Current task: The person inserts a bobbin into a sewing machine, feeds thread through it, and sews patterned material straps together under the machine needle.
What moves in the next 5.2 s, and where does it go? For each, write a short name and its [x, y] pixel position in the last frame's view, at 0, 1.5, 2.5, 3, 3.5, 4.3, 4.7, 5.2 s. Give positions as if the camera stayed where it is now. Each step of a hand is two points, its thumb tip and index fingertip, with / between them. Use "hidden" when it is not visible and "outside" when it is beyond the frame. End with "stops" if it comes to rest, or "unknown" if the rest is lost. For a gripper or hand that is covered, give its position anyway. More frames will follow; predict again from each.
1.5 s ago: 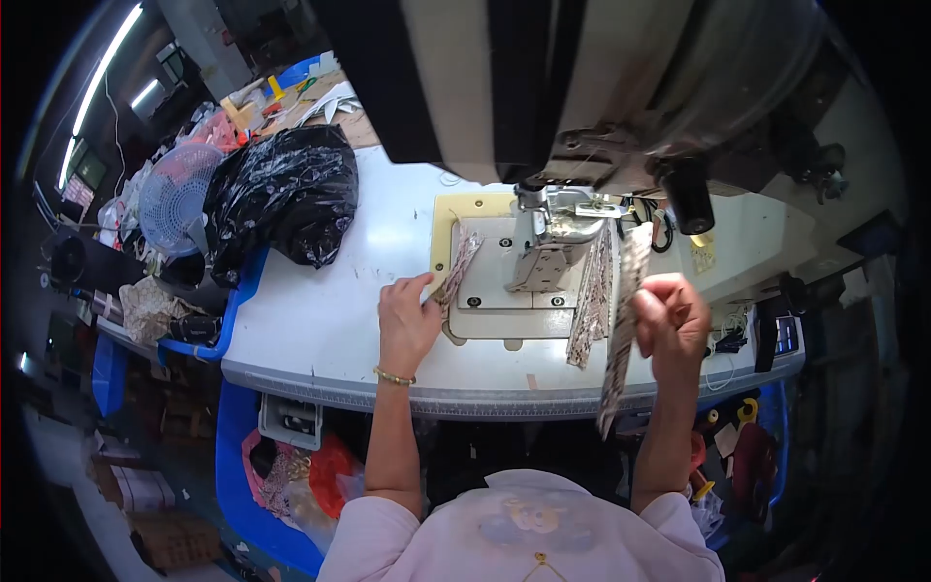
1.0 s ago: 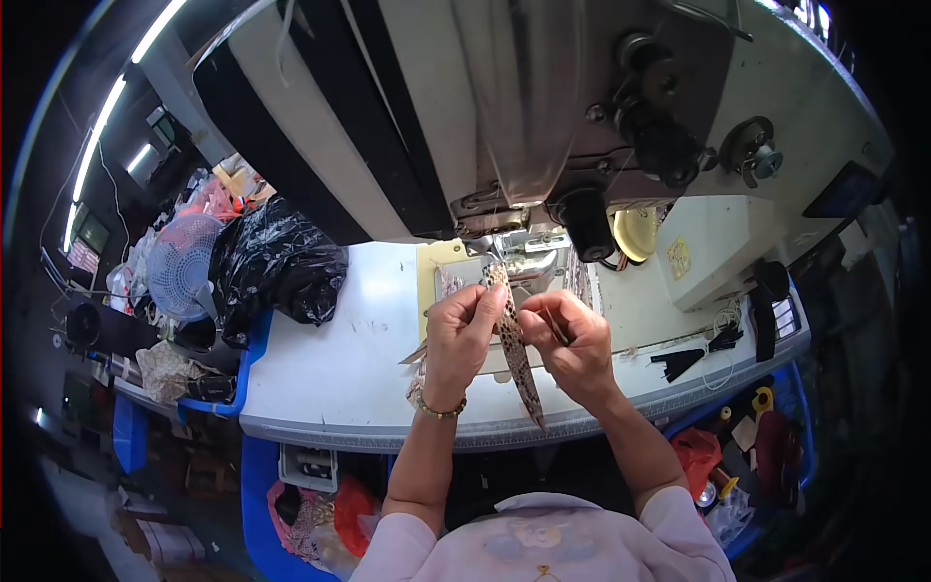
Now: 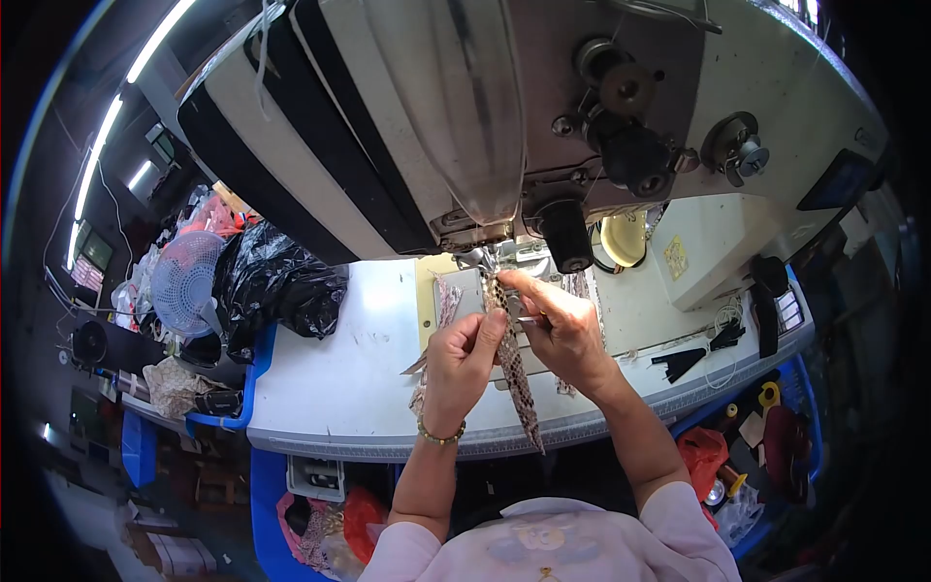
snakeskin-patterned strap: [512, 359] [494, 296] [456, 267] [490, 335] [503, 340] [508, 345] [504, 334] [498, 311]

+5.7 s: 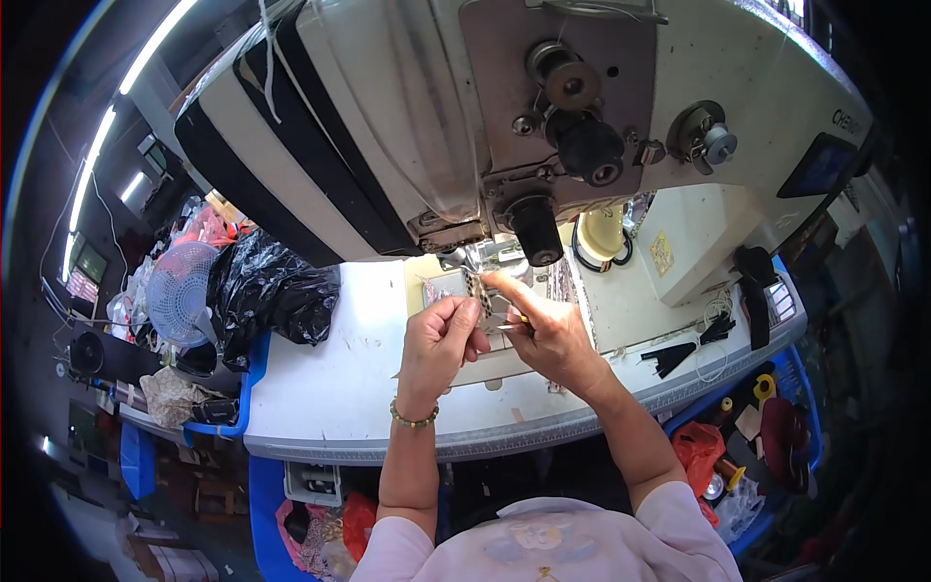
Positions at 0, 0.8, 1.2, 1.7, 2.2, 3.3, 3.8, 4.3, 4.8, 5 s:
snakeskin-patterned strap: [474, 284] [444, 263] [401, 306] [426, 336] hidden hidden hidden hidden hidden hidden
snakeskin-patterned strap: hidden hidden hidden [586, 328] [539, 369] [502, 359] stops
left hand: [470, 299]/[484, 318] [452, 239]/[457, 224] [391, 286]/[394, 281] [406, 340]/[397, 330] [494, 334]/[506, 333] [471, 286]/[477, 314] [470, 285]/[479, 315] [474, 294]/[485, 318] [483, 310]/[486, 328] [486, 311]/[490, 326]
right hand: [518, 322]/[490, 274] [519, 326]/[490, 276] [542, 313]/[526, 280] [574, 295]/[582, 283] [545, 362]/[545, 360] [515, 314]/[491, 275] [572, 187]/[616, 126] [569, 162]/[617, 109] [543, 176]/[607, 137] [561, 163]/[619, 113]

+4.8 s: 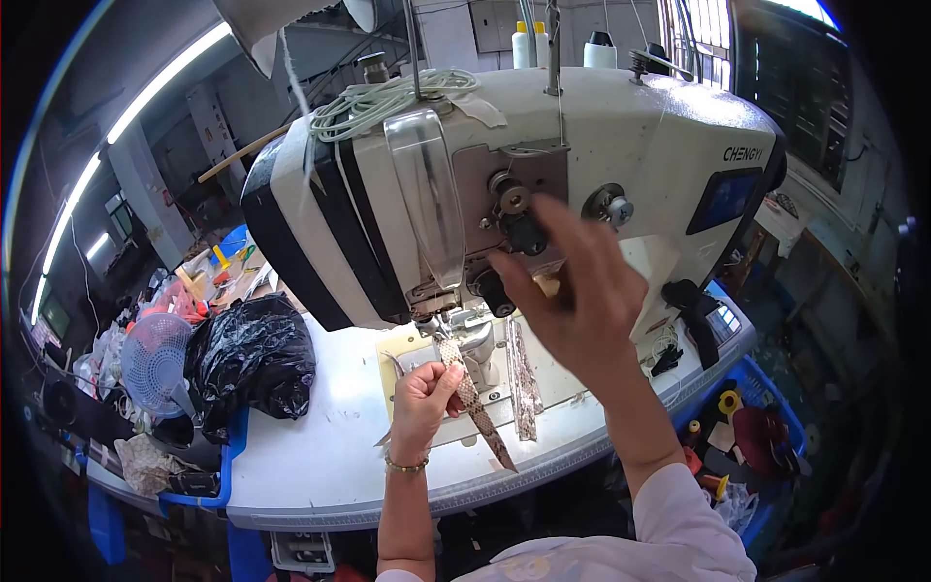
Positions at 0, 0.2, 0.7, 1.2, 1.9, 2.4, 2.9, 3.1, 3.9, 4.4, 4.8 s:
snakeskin-patterned strap: [473, 400] [475, 401] [475, 400] [475, 403] [474, 407] [467, 392] [458, 370] [453, 362] [444, 338] [414, 340] [429, 378]
right hand: [498, 254]/[536, 224] [509, 243]/[543, 207] [503, 253]/[542, 216] [496, 256]/[533, 223] [477, 369]/[459, 335] [483, 357]/[460, 337] [483, 358]/[460, 336] [482, 358]/[459, 337] [480, 361]/[458, 336] stops

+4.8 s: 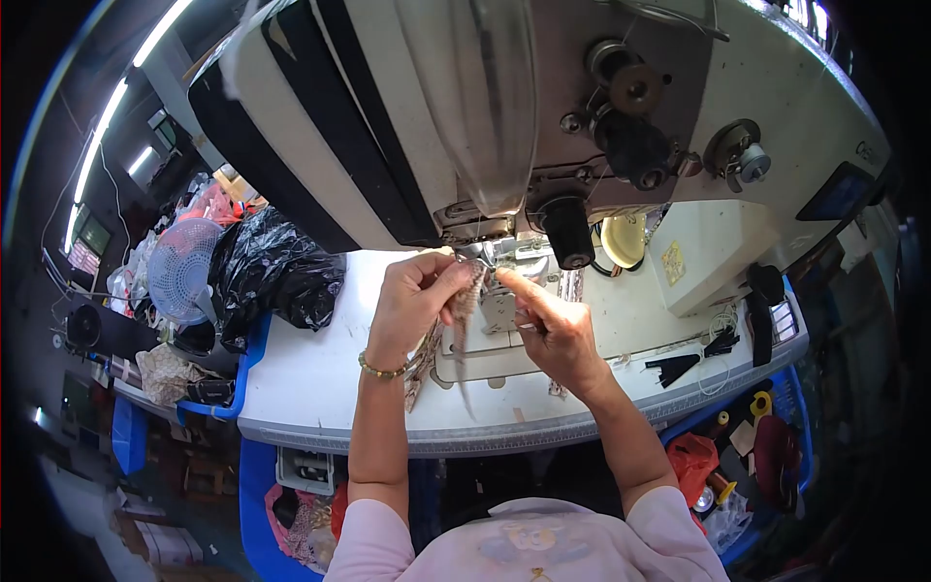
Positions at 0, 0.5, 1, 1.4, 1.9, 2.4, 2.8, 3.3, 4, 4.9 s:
snakeskin-patterned strap: [463, 313] [496, 342] [499, 346] [499, 338] [495, 315] [491, 290] [487, 271] [459, 256] [434, 307] hidden
snakeskin-patterned strap: hidden hidden hidden hidden hidden hidden hidden hidden [571, 331] [511, 367]
left hand: [462, 264]/[464, 269] [479, 266]/[482, 282] [486, 291]/[492, 311] [485, 290]/[492, 315] [484, 296]/[489, 325] [484, 297]/[491, 324] [482, 273]/[486, 300] [463, 235]/[469, 231] [435, 331]/[423, 317] [489, 299]/[494, 321]
right hand: [526, 312]/[503, 274] [523, 308]/[503, 272] [528, 312]/[506, 273] [528, 313]/[506, 270] [529, 315]/[505, 271] [528, 314]/[506, 271] [527, 316]/[506, 270] [534, 324]/[508, 278] [569, 301]/[588, 274] [524, 319]/[517, 294]

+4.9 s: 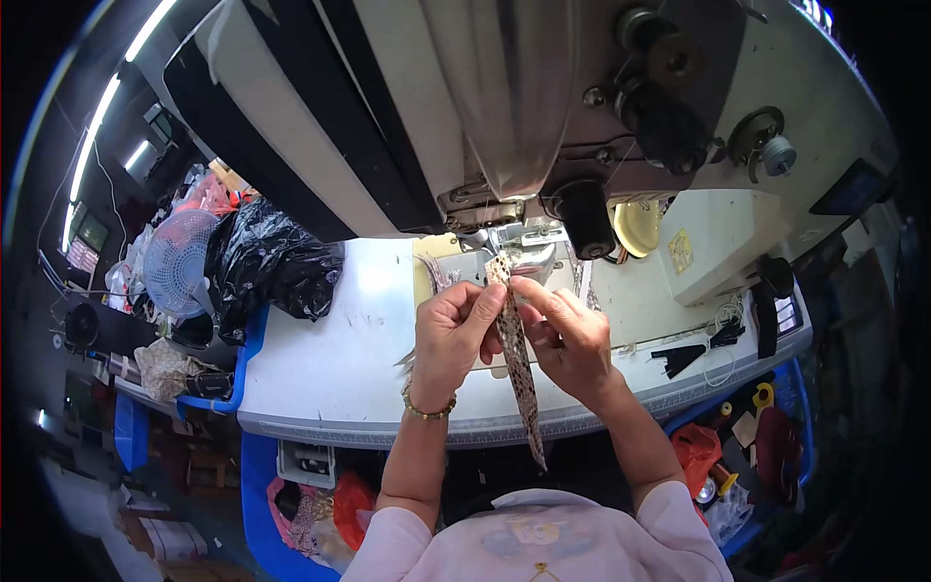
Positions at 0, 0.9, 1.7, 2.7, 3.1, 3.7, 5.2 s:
snakeskin-patterned strap: [518, 359] [509, 350] [504, 323] [495, 276] [480, 249] [441, 250] [510, 339]
left hand: [494, 288]/[499, 311] [491, 277]/[500, 304] [492, 286]/[495, 322] [488, 268]/[497, 299] [477, 243]/[481, 267] [463, 235]/[456, 236] [499, 304]/[509, 315]
right hand: [531, 309]/[524, 282] [535, 290]/[513, 260] [535, 293]/[513, 263] [530, 303]/[514, 260] [532, 308]/[513, 260] [530, 296]/[509, 262] [534, 295]/[514, 259]

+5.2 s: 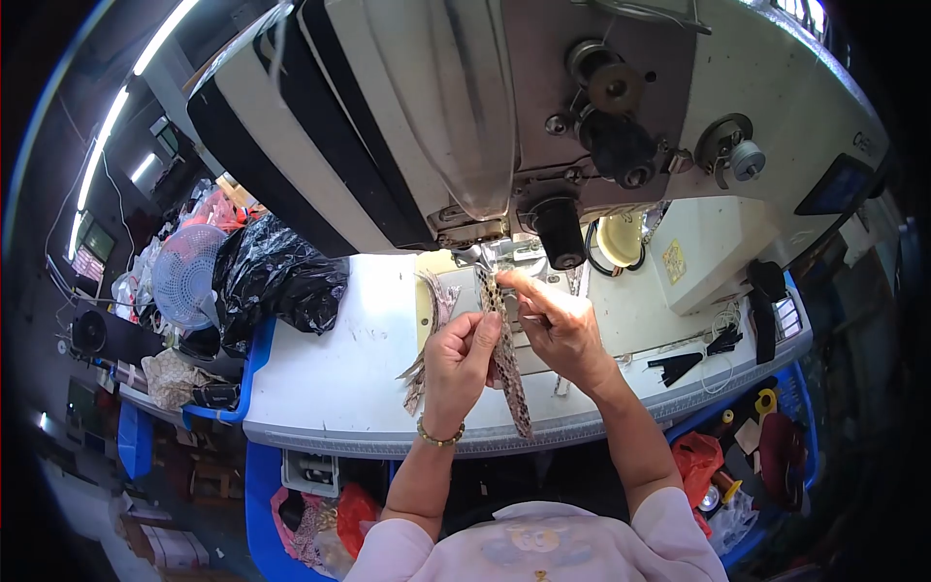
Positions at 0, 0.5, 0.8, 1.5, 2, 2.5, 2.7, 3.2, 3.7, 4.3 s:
snakeskin-patterned strap: [503, 349] [500, 335] [496, 317] [489, 286] [474, 265] [400, 252] [404, 290] [437, 315] hidden hidden
snakeskin-patterned strap: hidden hidden hidden hidden hidden hidden [571, 336] [575, 332] [565, 348] [504, 366]
bunch of snakeskin-patterned straps: [433, 323] [433, 323] [433, 323] [433, 323] [433, 323] [433, 323] [433, 323] [436, 329] [443, 290] [434, 292]
left hand: [492, 315]/[503, 326] [490, 316]/[502, 328] [490, 323]/[502, 335] [484, 293]/[496, 314] [467, 261]/[473, 280] [409, 237]/[409, 234] [400, 287]/[400, 278] [442, 341]/[431, 330] [444, 295]/[428, 281] [485, 294]/[490, 323]
right hand: [526, 307]/[505, 273] [528, 308]/[505, 274] [527, 317]/[505, 273] [528, 315]/[504, 273] [527, 320]/[504, 274] [563, 315]/[555, 291] [579, 302]/[590, 300] [575, 298]/[588, 298] [577, 326]/[575, 334] [521, 310]/[518, 293]

